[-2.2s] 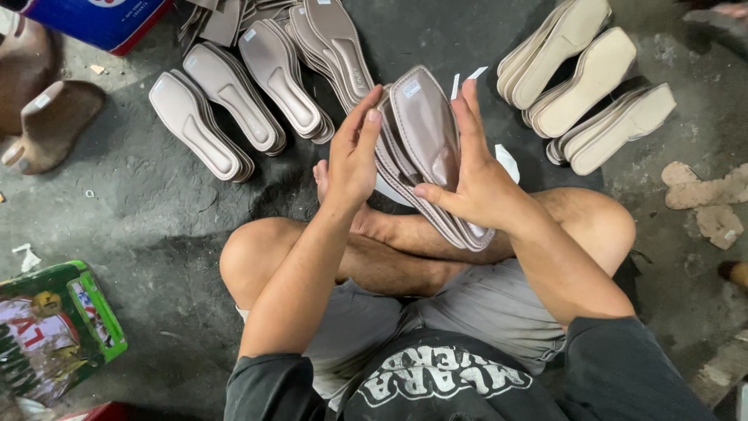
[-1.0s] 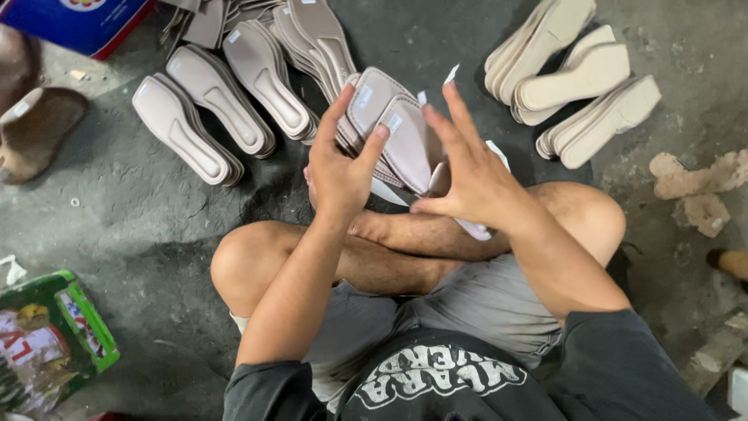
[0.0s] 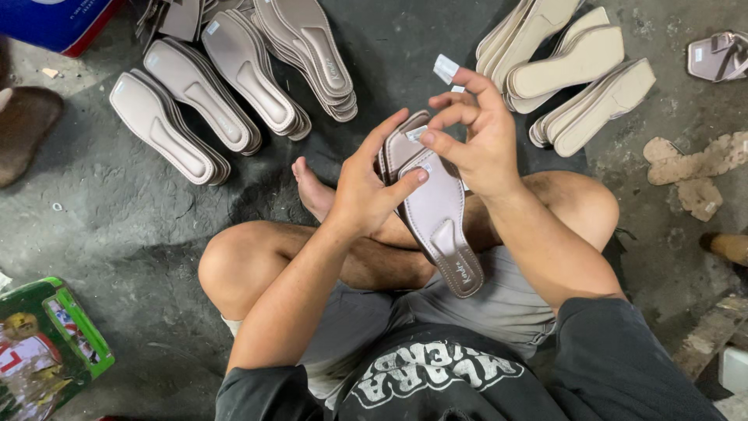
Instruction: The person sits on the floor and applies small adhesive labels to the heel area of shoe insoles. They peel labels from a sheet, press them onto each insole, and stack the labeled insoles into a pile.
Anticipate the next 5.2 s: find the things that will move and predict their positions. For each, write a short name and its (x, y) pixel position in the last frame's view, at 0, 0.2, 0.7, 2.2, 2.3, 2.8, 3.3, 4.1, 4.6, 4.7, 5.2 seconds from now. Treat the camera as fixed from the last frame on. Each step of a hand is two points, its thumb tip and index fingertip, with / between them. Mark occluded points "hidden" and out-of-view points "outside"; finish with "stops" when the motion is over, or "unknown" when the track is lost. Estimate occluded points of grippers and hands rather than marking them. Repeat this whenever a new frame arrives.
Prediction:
stack of taupe insoles: (432, 201) (432, 202) (389, 146) (439, 202) (436, 215) (436, 230) (439, 222) (442, 231) (438, 233) (438, 232) (423, 206)
left hand: (425, 177)/(404, 111) (426, 179)/(406, 115) (378, 141)/(338, 85) (402, 176)/(382, 112) (415, 185)/(396, 119) (430, 202)/(418, 134) (431, 205)/(420, 135) (433, 209)/(425, 140) (429, 205)/(424, 144) (430, 206)/(424, 142) (391, 172)/(362, 102)
right hand: (423, 136)/(452, 73) (413, 135)/(452, 75) (395, 202)/(430, 90) (435, 162)/(463, 103) (433, 158)/(464, 87) (408, 162)/(431, 107) (403, 166)/(441, 84) (415, 164)/(432, 75) (408, 165)/(424, 113) (403, 166)/(419, 118) (400, 177)/(412, 89)

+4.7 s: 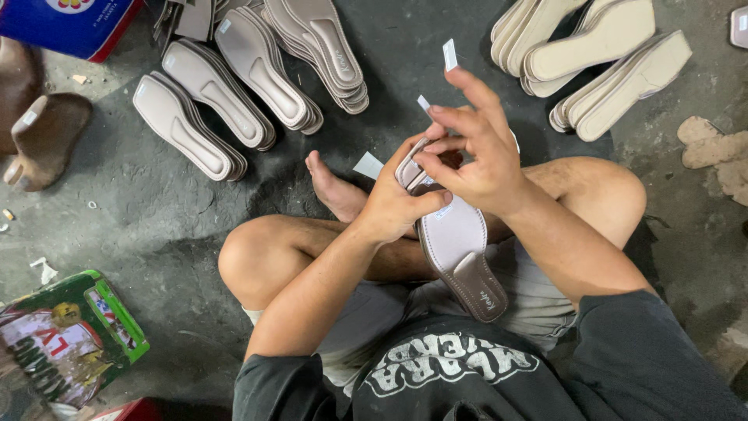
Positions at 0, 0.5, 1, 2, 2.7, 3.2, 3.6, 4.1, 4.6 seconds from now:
stack of taupe insoles: (451, 228) (437, 201) (384, 145) (361, 7) stops
white label sheet: (369, 166) (369, 166) (369, 166) (369, 166) (452, 153) (421, 81) (403, 118) (396, 116) (421, 192)
left hand: (447, 198)/(441, 132) (406, 164)/(374, 93) (377, 136)/(356, 88) (330, 85)/(276, 52) (437, 164)/(464, 132) (420, 139)/(367, 73) (417, 122)/(406, 96) (422, 125)/(402, 107) (446, 219)/(459, 194)
right hand: (418, 158)/(432, 109) (415, 169)/(427, 77) (401, 199)/(412, 102) (366, 44)/outside (495, 25)/outside (456, 93)/(512, 1) (432, 117)/(436, 78) (428, 122)/(409, 85) unknown

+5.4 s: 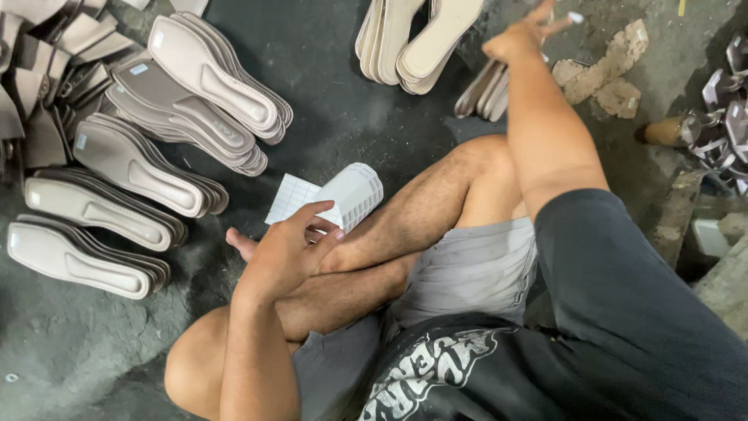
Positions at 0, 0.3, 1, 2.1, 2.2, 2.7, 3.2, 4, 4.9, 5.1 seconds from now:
stack of beige-backed insoles: (497, 76) (522, 54) (271, 221) (286, 202) (285, 202) (282, 208) (311, 227) (315, 227) (245, 199) (246, 199)
left hand: (339, 236)/(330, 204) (335, 224)/(324, 189) (241, 194)/(167, 153) (255, 185)/(220, 151) (234, 182)/(209, 149) (253, 188)/(190, 149) (302, 207)/(241, 155) (313, 210)/(237, 156) (243, 191)/(159, 166) (222, 188)/(160, 160)
right hand: (487, 50)/outside (518, 36)/outside (288, 183)/(267, 72) (296, 218)/(257, 120) (305, 221)/(256, 134) (318, 217)/(274, 128) (286, 168)/(289, 106) (279, 164)/(283, 96) (298, 215)/(267, 111) (296, 219)/(260, 126)

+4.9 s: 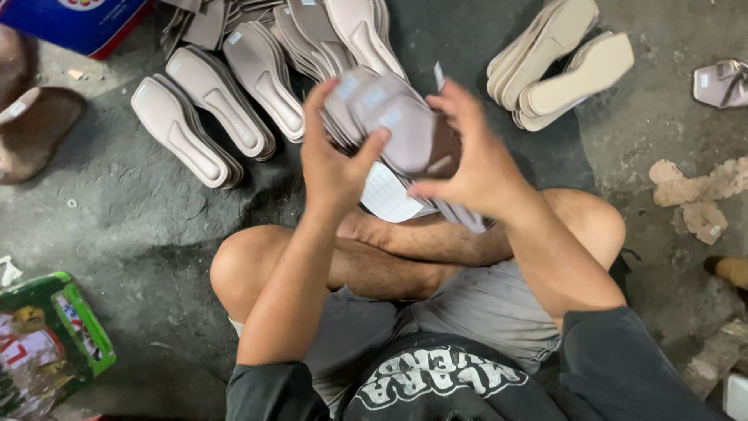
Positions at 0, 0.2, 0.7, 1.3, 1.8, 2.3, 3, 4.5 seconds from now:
stack of beige-backed insoles: (400, 143) (396, 144) (398, 153) (432, 202) (422, 195) (432, 216) (455, 212) (414, 41)
white label sheet: (389, 193) (389, 193) (389, 193) (389, 193) (389, 193) (389, 193) (389, 193) (394, 112)
left hand: (390, 138)/(343, 85) (377, 127)/(342, 82) (357, 121)/(331, 76) (430, 184)/(403, 111) (420, 179)/(382, 97) (430, 191)/(399, 110) (464, 204)/(440, 146) (413, 158)/(408, 120)
right hand: (414, 182)/(447, 83) (404, 186)/(433, 92) (410, 192)/(436, 95) (419, 140)/(418, 134) (414, 134)/(438, 100) (407, 138)/(428, 129) (431, 246)/(461, 185) (457, 82)/(458, 84)

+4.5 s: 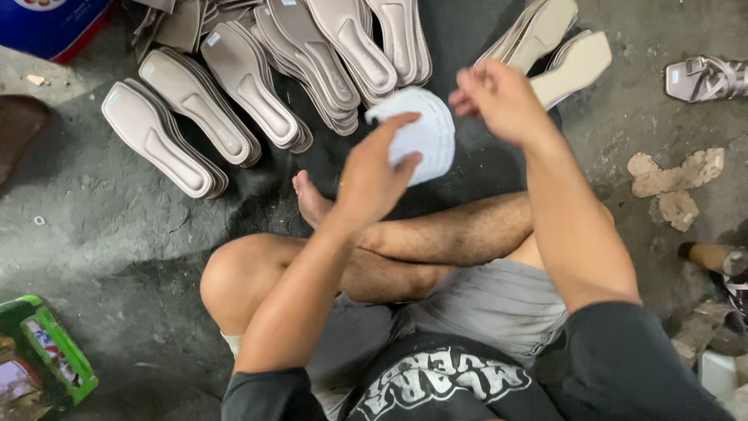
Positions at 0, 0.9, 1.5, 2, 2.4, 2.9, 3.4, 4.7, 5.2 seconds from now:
stack of beige-backed insoles: (570, 68) (570, 68) (570, 68) (570, 68) (570, 68) (570, 68) (570, 68) (570, 68) (547, 91)
white label sheet: (418, 134) (425, 202) (435, 205) (430, 205) (432, 208) (425, 203) (425, 202) (424, 190) (462, 192)
left hand: (419, 164)/(414, 126) (424, 171)/(412, 138) (429, 171)/(413, 165) (426, 174)/(411, 170) (430, 176)/(411, 172) (424, 182)/(408, 175) (425, 183)/(410, 167) (419, 184)/(399, 180) (425, 179)/(410, 174)
right hand: (461, 82)/(461, 84) (433, 150)/(445, 131) (439, 160)/(443, 148) (443, 164)/(439, 140) (438, 171)/(426, 140) (450, 161)/(452, 108) (444, 173)/(420, 138) (436, 181)/(396, 143) (559, 57)/(584, 37)

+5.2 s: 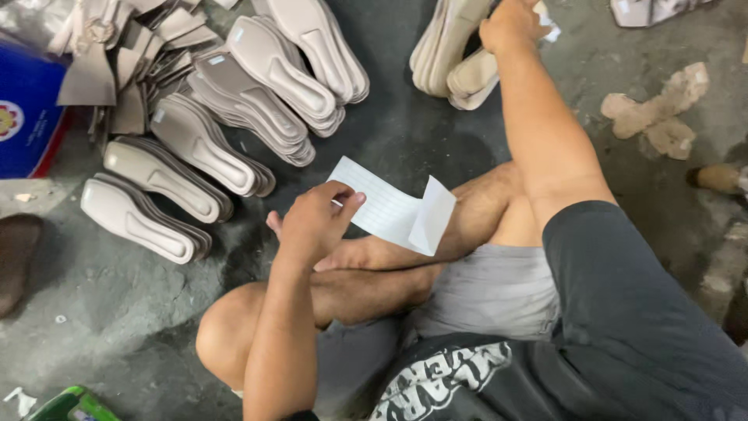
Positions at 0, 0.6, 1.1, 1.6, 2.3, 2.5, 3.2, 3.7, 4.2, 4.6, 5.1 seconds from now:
stack of beige-backed insoles: (485, 64) (528, 70) (427, 132) (370, 224) (389, 253) (392, 243) (341, 215) (337, 216) (350, 256) (397, 269) (342, 242)
left hand: (362, 199)/(351, 195) (365, 201)/(350, 193) (337, 171)/(299, 123) (331, 192)/(298, 153) (361, 211)/(344, 167) (368, 217)/(349, 170) (289, 206)/(300, 151) (259, 197)/(291, 164) (338, 235)/(322, 171) (388, 244)/(382, 188) (309, 220)/(294, 157)
right hand: (488, 26)/outside (528, 30)/outside (409, 122)/(441, 2) (385, 170)/(418, 83) (352, 189)/(354, 134) (347, 184)/(358, 106) (341, 275)/(325, 178) (347, 262)/(340, 168) (370, 216)/(388, 144) (368, 215)/(381, 174) (373, 263)/(354, 157)

